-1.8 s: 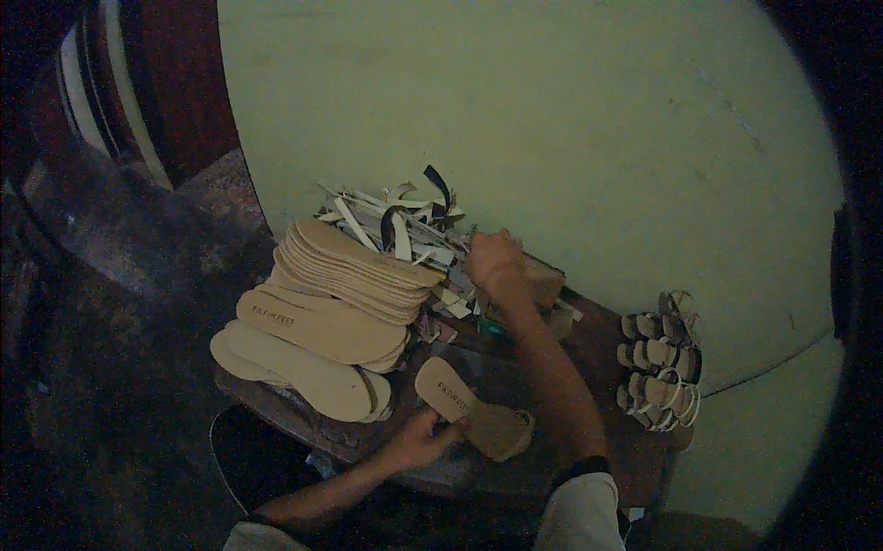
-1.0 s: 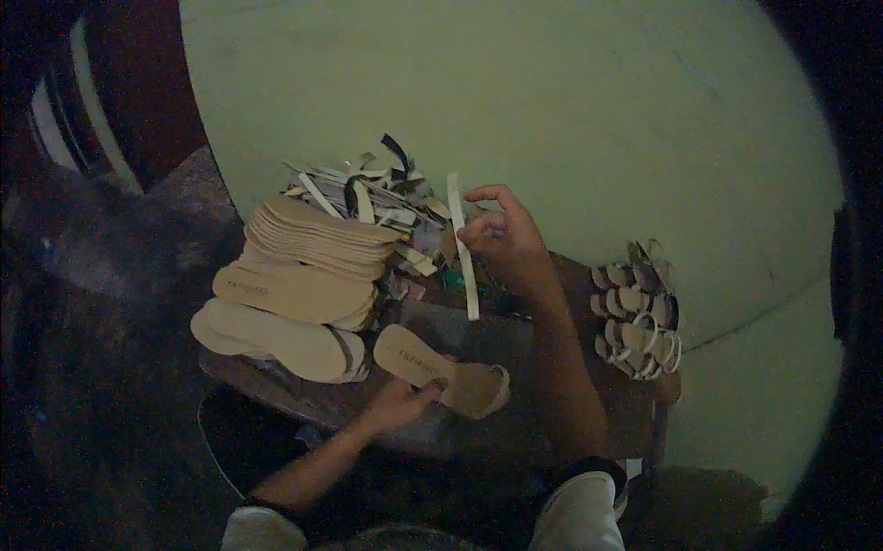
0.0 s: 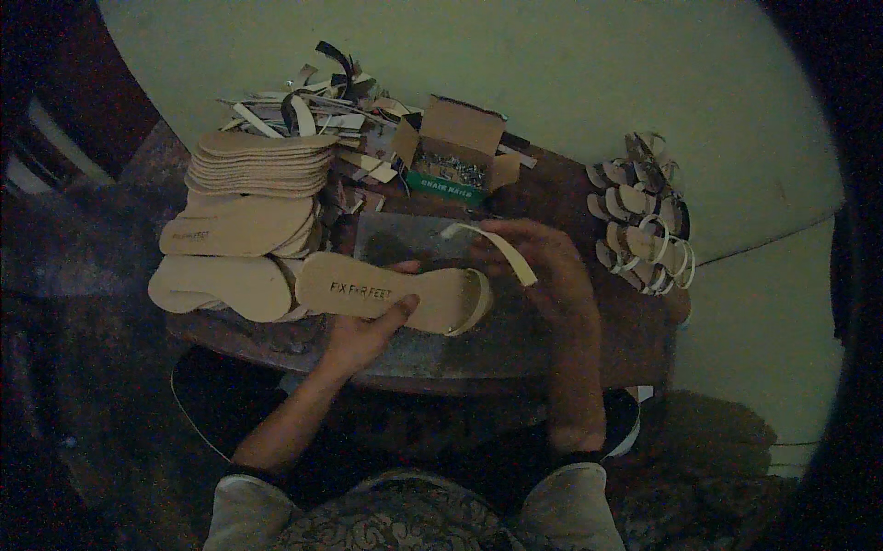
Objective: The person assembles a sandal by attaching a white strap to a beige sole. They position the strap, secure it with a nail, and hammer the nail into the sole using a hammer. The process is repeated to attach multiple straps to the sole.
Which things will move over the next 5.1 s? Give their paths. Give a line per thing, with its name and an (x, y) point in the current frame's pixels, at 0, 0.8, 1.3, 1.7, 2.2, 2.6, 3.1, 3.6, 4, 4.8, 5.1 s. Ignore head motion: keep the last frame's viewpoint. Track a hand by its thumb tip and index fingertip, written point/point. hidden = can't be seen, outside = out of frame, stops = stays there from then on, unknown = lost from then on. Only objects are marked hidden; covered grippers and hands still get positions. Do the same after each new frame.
white strap: (497, 242) (464, 226) (472, 214) (477, 219) (462, 210) (462, 209) (434, 195) (440, 201) stops
small metal nail: hidden hidden hidden hidden hidden hidden hidden hidden hidden (472, 155) (495, 215)
right hand: (510, 240)/(490, 228) (453, 263)/(454, 259) (455, 261)/(454, 251) (446, 274)/(448, 255) (440, 273)/(445, 257) (443, 266)/(450, 255) (472, 171)/(475, 162) (459, 155)/(463, 154) (467, 163)/(475, 155) (477, 163)/(486, 162) (499, 213)/(505, 207)

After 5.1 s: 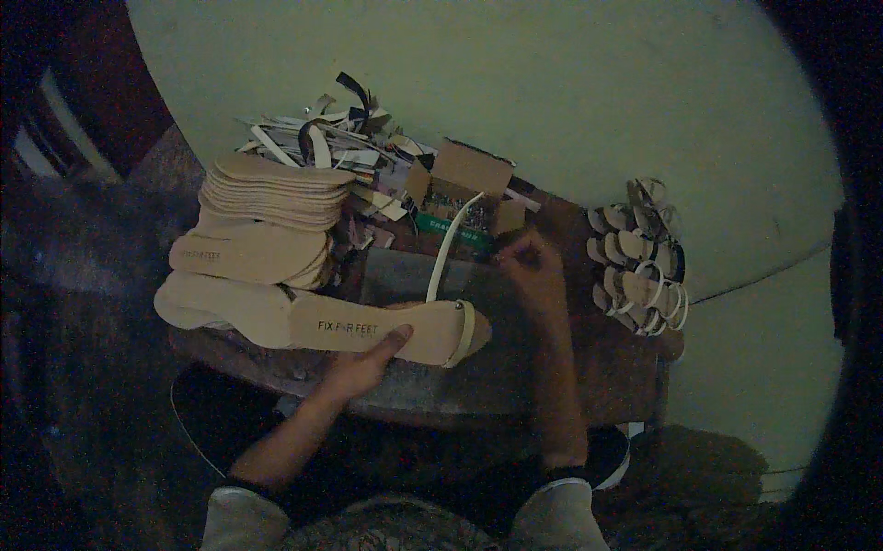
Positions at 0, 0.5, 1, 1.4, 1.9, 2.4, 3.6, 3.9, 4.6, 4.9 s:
white strap: (447, 241) (452, 249) (455, 249) (457, 252) (457, 254) (457, 253) (473, 274) (475, 318) (442, 357) (439, 355)
small metal nail: (495, 258) (452, 302) (438, 314) (441, 312) (438, 311) (437, 311) (434, 311) (433, 310) hidden hidden
left hand: (405, 331)/(402, 320) (413, 333)/(418, 315) (412, 337)/(411, 322) (414, 335)/(414, 322) (412, 334)/(420, 314) (413, 334)/(418, 315) (414, 336)/(421, 315) (413, 334)/(418, 312) stops
right hand: (499, 256)/(505, 250) (460, 304)/(465, 297) (448, 324)/(448, 310) (447, 323)/(446, 310) (445, 325)/(445, 313) (446, 324)/(445, 313) (441, 320)/(447, 299) (440, 322)/(442, 298) (443, 321)/(444, 309) (445, 320)/(444, 309)

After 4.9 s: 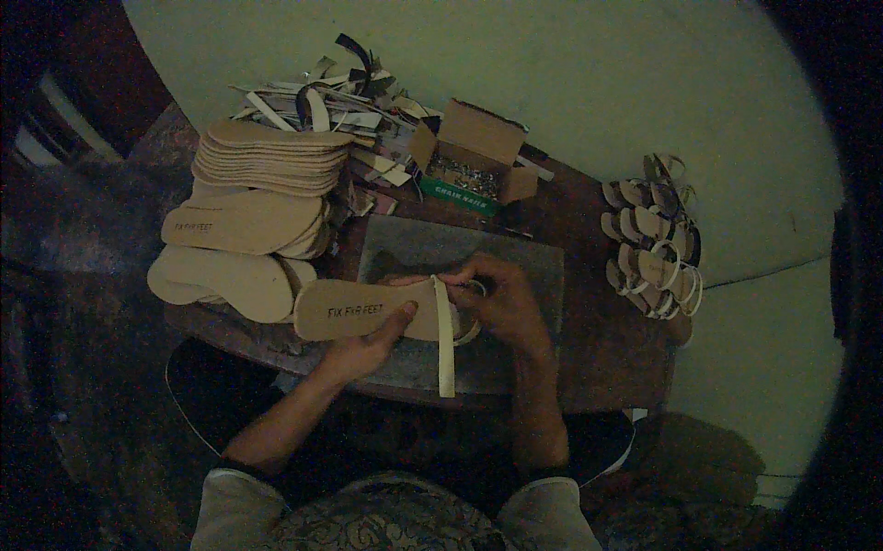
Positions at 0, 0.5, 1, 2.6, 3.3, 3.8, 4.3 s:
white strap: (446, 332) (449, 334) (466, 325) (501, 245) (499, 298) (505, 280) (461, 254)
small metal nail: hidden hidden (438, 284) (436, 284) hidden hidden (423, 267)
left hand: (415, 308)/(418, 286) (410, 314)/(413, 300) (419, 313)/(424, 286) (419, 310)/(421, 289) (416, 312)/(420, 288) (416, 310)/(420, 291) (408, 294)/(406, 267)
right hand: (452, 294)/(451, 282) (450, 294)/(451, 280) (448, 294)/(448, 278) (442, 291)/(446, 274) (440, 289)/(442, 278) (439, 286)/(441, 278) (486, 301)/(486, 272)

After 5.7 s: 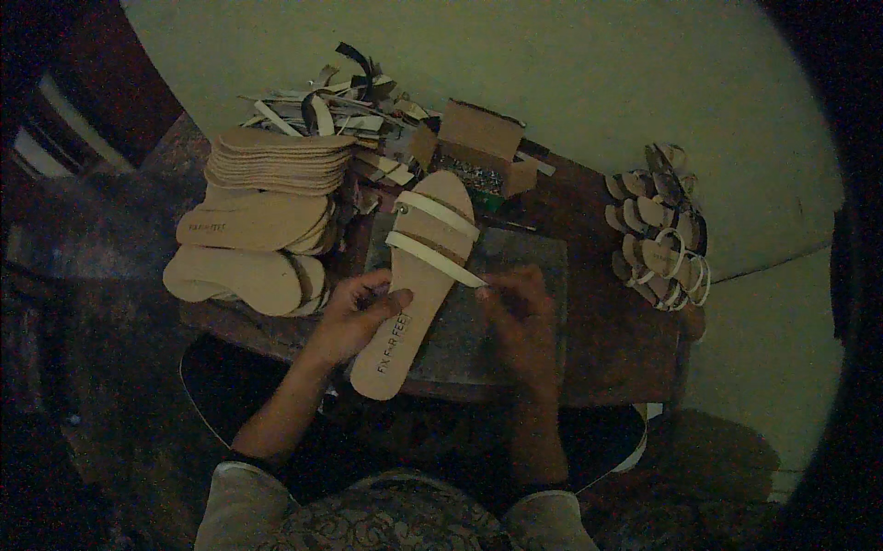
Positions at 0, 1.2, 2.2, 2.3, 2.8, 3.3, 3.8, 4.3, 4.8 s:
beige sandal sole with toe strap: (415, 282) (444, 297) (423, 315) (423, 316) (422, 321) (414, 312) (406, 303) (423, 309) (421, 308)
white strap: (435, 259) (444, 295) (422, 311) (421, 310) (423, 309) (418, 301) (422, 298) (421, 303) (420, 305)
left hand: (408, 295)/(414, 288) (401, 297)/(411, 277) (414, 298)/(407, 277) (412, 296)/(406, 273) (412, 297)/(405, 275) (410, 292)/(399, 270) (403, 296)/(378, 265) (406, 295)/(388, 276) (405, 293)/(392, 275)
right hand: (479, 297)/(486, 284) (477, 287)/(483, 265) (451, 298)/(449, 275) (453, 296)/(450, 274) (452, 294)/(449, 275) (444, 302)/(455, 274) (410, 315)/(440, 268) (500, 264)/(503, 247) (477, 180)/(480, 171)

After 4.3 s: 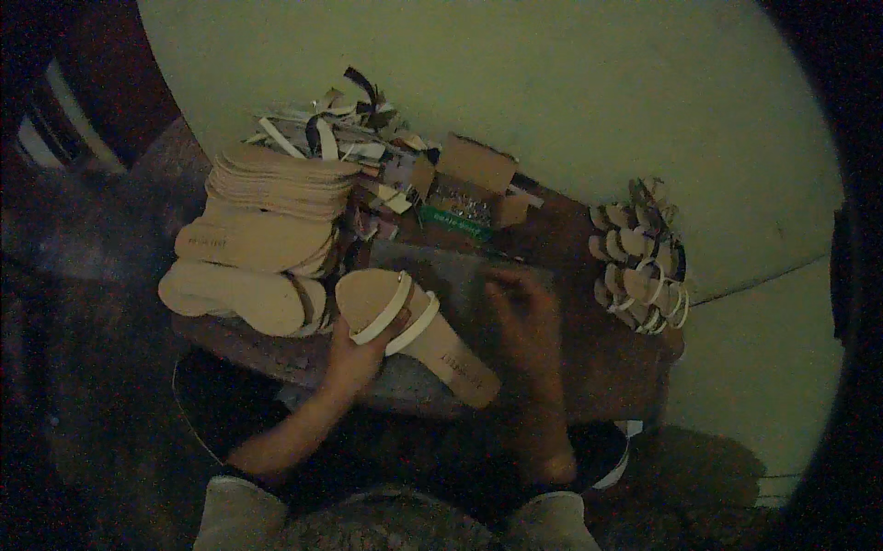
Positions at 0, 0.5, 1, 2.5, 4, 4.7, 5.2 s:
small metal nail: hidden hidden (475, 197) (440, 310) (436, 293) (429, 293) (426, 296)
right hand: (493, 293)/(496, 276) (471, 210)/(474, 202) (475, 199)/(488, 192) (435, 323)/(439, 311) (431, 311)/(436, 293) (430, 315)/(432, 298) (431, 313)/(430, 301)

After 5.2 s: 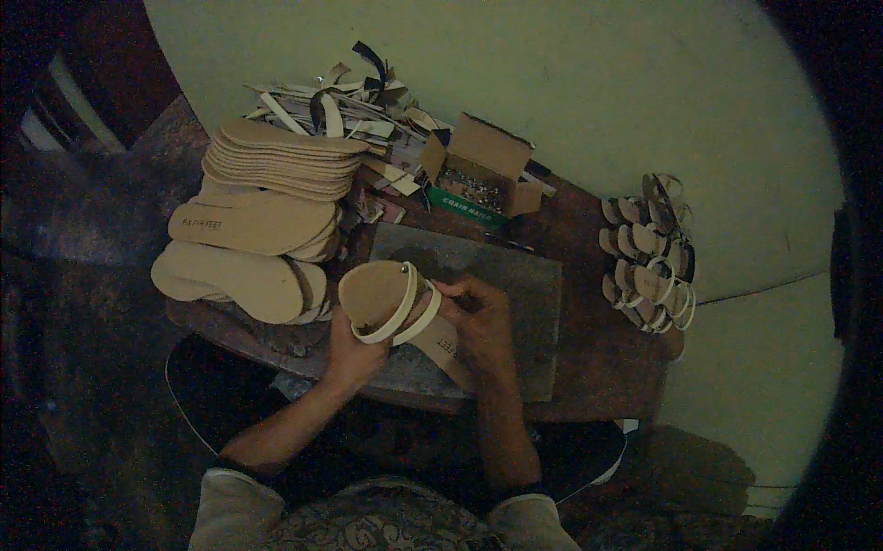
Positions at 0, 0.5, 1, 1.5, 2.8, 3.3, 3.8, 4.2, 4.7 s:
left hand: (398, 315)/(373, 289) (400, 316)/(375, 289) (401, 313)/(379, 289) (400, 316)/(386, 293) (409, 306)/(393, 280) (410, 307)/(396, 283) (408, 298)/(395, 281) (407, 298)/(406, 280) (402, 293)/(401, 278)
right hand: (436, 302)/(436, 289) (437, 301)/(436, 293) (436, 300)/(437, 297) (431, 301)/(438, 296) (433, 292)/(440, 285) (434, 294)/(441, 286) (430, 333)/(441, 287) (454, 325)/(457, 286) (416, 363)/(443, 301)

